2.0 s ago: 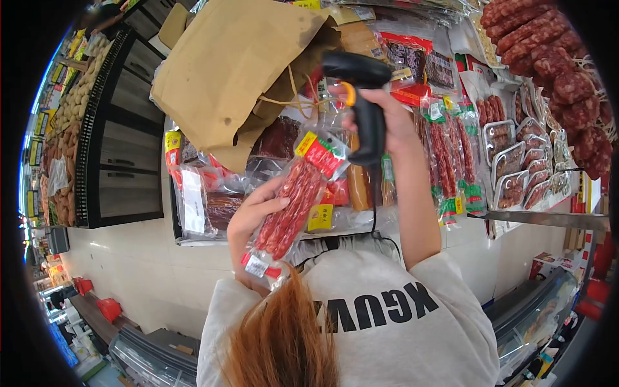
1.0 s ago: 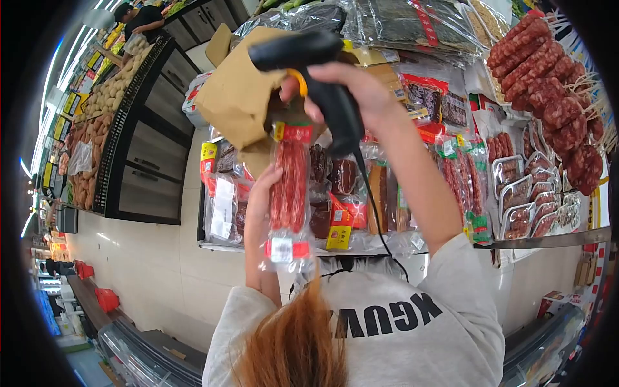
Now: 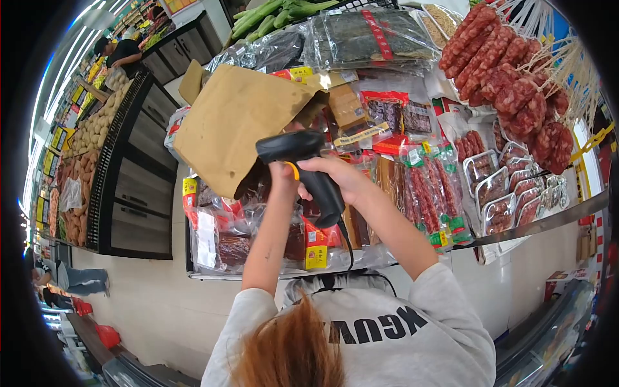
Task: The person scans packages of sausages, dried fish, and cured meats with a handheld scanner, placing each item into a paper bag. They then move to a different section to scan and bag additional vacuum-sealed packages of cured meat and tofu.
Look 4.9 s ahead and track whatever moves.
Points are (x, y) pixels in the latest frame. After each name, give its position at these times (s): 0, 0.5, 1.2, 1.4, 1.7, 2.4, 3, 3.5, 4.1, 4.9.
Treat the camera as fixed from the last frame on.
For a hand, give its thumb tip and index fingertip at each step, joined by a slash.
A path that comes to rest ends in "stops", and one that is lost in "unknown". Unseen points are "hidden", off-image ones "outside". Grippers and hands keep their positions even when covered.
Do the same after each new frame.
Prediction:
black handheld barcode scanner: (309, 172) (403, 214) (446, 220) (417, 216) (379, 214) (375, 216) (370, 171) (287, 114) (302, 163) (421, 225)
brown paper bag: (242, 124) (242, 124) (242, 124) (242, 124) (242, 124) (242, 124) (242, 124) (227, 125) (242, 122) (247, 128)
tofu pack with yellow header: (348, 108) (348, 106) (356, 184) (343, 199) (320, 210) (317, 210) (301, 211) (290, 209) hidden hidden
left hand: (281, 138)/(299, 133) (342, 114)/(340, 114) (347, 210)/(339, 191) (338, 244)/(326, 216) (319, 252)/(302, 229) (320, 252)/(303, 229) (307, 251)/(294, 227) (293, 234)/(284, 214) (261, 125)/(267, 120) (383, 121)/(363, 103)
right hand: (303, 162)/(292, 169) (408, 214)/(384, 199) (449, 224)/(432, 212) (412, 228)/(407, 213) (372, 231)/(371, 222) (367, 228)/(366, 224) (369, 170)/(354, 159) (281, 104)/(263, 114) (298, 154)/(281, 153) (422, 224)/(405, 215)

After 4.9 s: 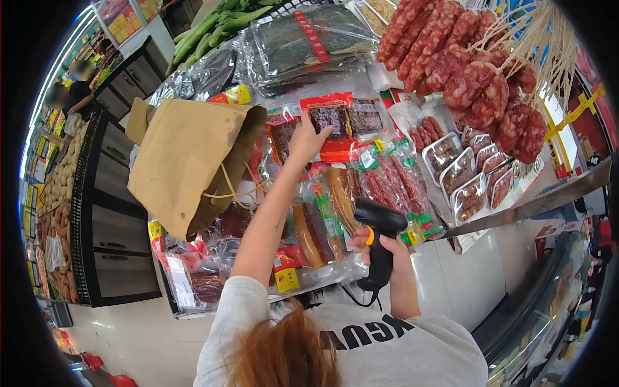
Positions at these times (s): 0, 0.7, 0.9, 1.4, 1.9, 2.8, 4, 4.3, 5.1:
black handheld barcode scanner: (380, 237) (346, 254) (315, 273) (308, 274) (335, 238) (198, 167) (270, 198) (278, 240) (265, 266)
brown paper bag: (193, 163) (193, 163) (193, 163) (193, 163) (193, 163) (159, 171) (187, 176) stops
red-edged pack of dark dried meat: (329, 124) (279, 181) (262, 201) (256, 205) (260, 222) (211, 204) hidden hidden hidden
vacuum-sealed cured meat with white header: (200, 284) (200, 284) (200, 284) (200, 284) (200, 284) (200, 284) (200, 284) (200, 284) (215, 285)
left hand: (327, 129)/(304, 113) (288, 192)/(273, 173) (276, 215)/(259, 196) (270, 216)/(253, 200) (267, 235)/(253, 214) (195, 187)/(196, 175) (209, 265)/(210, 252) (175, 300)/(172, 294) (200, 301)/(199, 294)
right hand: (381, 237)/(362, 229) (345, 276)/(343, 261) (322, 297)/(320, 284) (316, 294)/(313, 285) (335, 251)/(318, 222) (184, 158)/(174, 168) (269, 192)/(252, 192) (277, 243)/(264, 230) (262, 269)/(255, 261)

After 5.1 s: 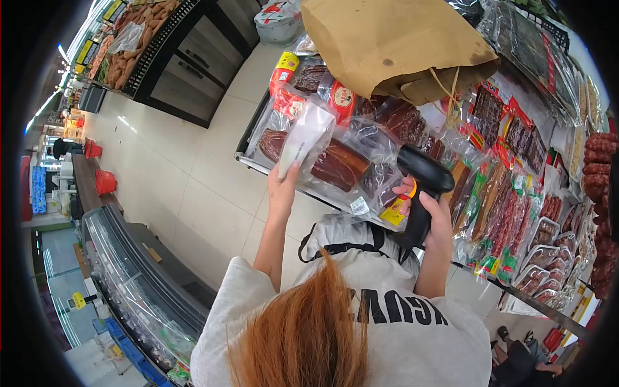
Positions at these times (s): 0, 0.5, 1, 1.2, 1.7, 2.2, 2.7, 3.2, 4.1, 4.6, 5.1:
black handheld barcode scanner: (423, 192) (438, 195) (444, 201) (448, 207) (399, 229) (395, 223) (395, 222) (518, 141) (511, 70) (489, 114) (502, 130)
brown paper bag: (397, 46) (397, 46) (397, 46) (397, 46) (397, 46) (397, 46) (397, 46) (397, 46) (401, 15) (425, 37) (436, 43)
vacuum-sealed cured meat with white header: (331, 162) (345, 160) (360, 163) (361, 155) (350, 138) (359, 141) (356, 141) (362, 172) hidden hidden hidden
left hand: (297, 163)/(298, 156) (322, 172)/(318, 154) (356, 181)/(332, 161) (360, 171)/(345, 153) (341, 162)/(321, 136) (355, 169)/(329, 136) (353, 167)/(329, 136) (336, 167)/(343, 145) (422, 26)/(434, 25) (459, 41)/(470, 46) (466, 69)/(472, 76)
right hand: (423, 192)/(410, 178) (440, 201)/(426, 182) (445, 211)/(432, 190) (448, 221)/(436, 201) (405, 257)/(405, 238) (399, 249)/(400, 235) (401, 249)/(401, 233) (527, 141)/(503, 119) (519, 52)/(483, 48) (495, 103)/(470, 98) (510, 120)/(486, 111)

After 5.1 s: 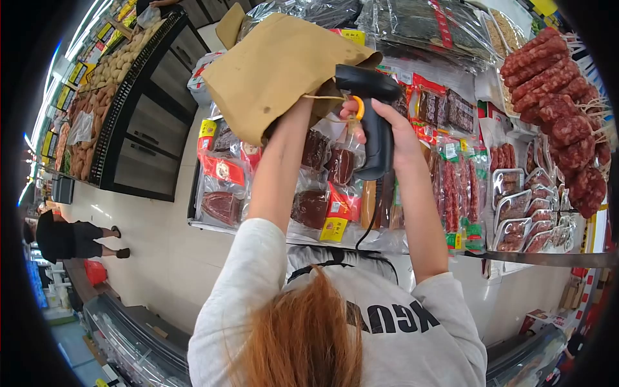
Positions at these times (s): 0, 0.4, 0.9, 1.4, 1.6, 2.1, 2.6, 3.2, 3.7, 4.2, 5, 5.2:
black handheld barcode scanner: (372, 114) (418, 174) (395, 194) (395, 196) (390, 197) (381, 199) (349, 207) (344, 225) (366, 211) (378, 206) (323, 244) (314, 246)
vacuum-sealed cured meat with red-yellow label: (315, 150) (315, 150) (311, 146) (293, 141) (278, 134) (259, 187) (286, 191) (248, 176) (242, 211) (285, 173) (277, 185) (275, 185)
left hand: (339, 75)/(350, 77) (300, 171)/(297, 164) (329, 165)/(300, 135) (302, 158)/(288, 134) (280, 153)/(268, 128) (225, 191)/(253, 171) (253, 193)/(286, 181) (223, 205)/(233, 167) (213, 219)/(239, 199) (266, 201)/(258, 185) (271, 207)/(239, 196) (273, 207)/(243, 197)
right hand: (375, 101)/(350, 105) (423, 172)/(398, 153) (397, 197)/(381, 186) (396, 198)/(380, 186) (390, 201)/(377, 188) (383, 201)/(369, 188) (346, 232)/(340, 211) (343, 252)/(339, 233) (364, 230)/(356, 207) (375, 217)/(364, 199) (335, 265)/(343, 247) (329, 265)/(337, 247)

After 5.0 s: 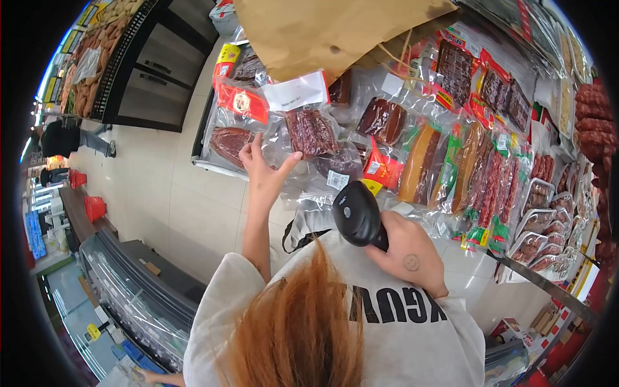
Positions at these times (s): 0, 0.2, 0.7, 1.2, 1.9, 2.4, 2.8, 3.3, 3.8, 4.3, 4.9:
black handheld barcode scanner: (359, 216) (347, 216) (362, 200) (459, 79) outside (440, 17) (443, 49) (442, 81) (453, 159) (382, 189) (316, 157)
brown paper bag: (339, 34) (339, 34) (339, 34) (339, 34) outside outside (325, 2) (329, 11) stops
vacuum-sealed cured meat with red-yellow label: (310, 131) (311, 132) (312, 131) (315, 145) (376, 64) hidden hidden hidden hidden hidden hidden
vacuum-sealed cured meat with red label: (233, 140) (233, 140) (233, 140) (233, 140) (233, 140) (233, 140) (233, 140) (233, 140) (233, 140) (216, 136) (243, 137)
left hand: (296, 156)/(258, 137) (299, 157)/(263, 138) (305, 160)/(271, 142) (301, 165)/(291, 146) (364, 66)/(353, 58) (285, 11)/(287, 5) (293, 24)/(297, 20) (284, 125)/(278, 98) (248, 155)/(216, 130) (218, 150)/(205, 123) (205, 153)/(239, 118)
right hand: (369, 245)/(381, 225) (362, 243)/(375, 224) (370, 233)/(381, 212) (467, 71)/(439, 62) outside outside (450, 34)/(410, 30) (450, 70)/(413, 65) (465, 166)/(437, 140) (387, 196)/(372, 167) (305, 184)/(306, 152)

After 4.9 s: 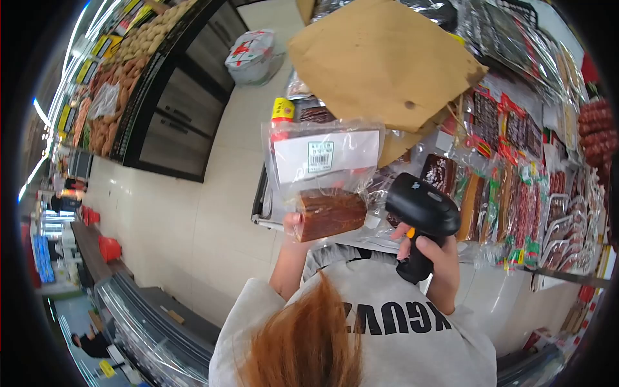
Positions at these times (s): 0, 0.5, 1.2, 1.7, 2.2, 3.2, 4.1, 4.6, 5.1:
black handheld barcode scanner: (422, 218) (406, 220) (514, 187) (522, 88) (521, 104) (480, 206) (487, 221) (476, 215) (457, 206)
brown paper bag: (385, 68) (385, 68) (385, 68) (380, 60) (382, 55) (384, 84) stops
vacuum-sealed cured meat with red label: (329, 198) (345, 206) (373, 234) (444, 190) hidden hidden hidden hidden hidden
left hand: (295, 216)/(324, 180) (337, 233)/(357, 191) (356, 238)/(380, 218) (426, 170)/(450, 182) (448, 60)/(439, 43) (460, 58)/(455, 52) (369, 211)/(374, 199) (329, 183)/(330, 180) (327, 177)/(326, 149)
right hand: (416, 241)/(411, 213) (400, 244)/(393, 233) (523, 189)/(500, 160) (530, 69)/(500, 62) (533, 88)/(500, 75) (491, 203)/(469, 181) (500, 230)/(478, 204) (491, 220)/(467, 197) (474, 212)/(446, 193)

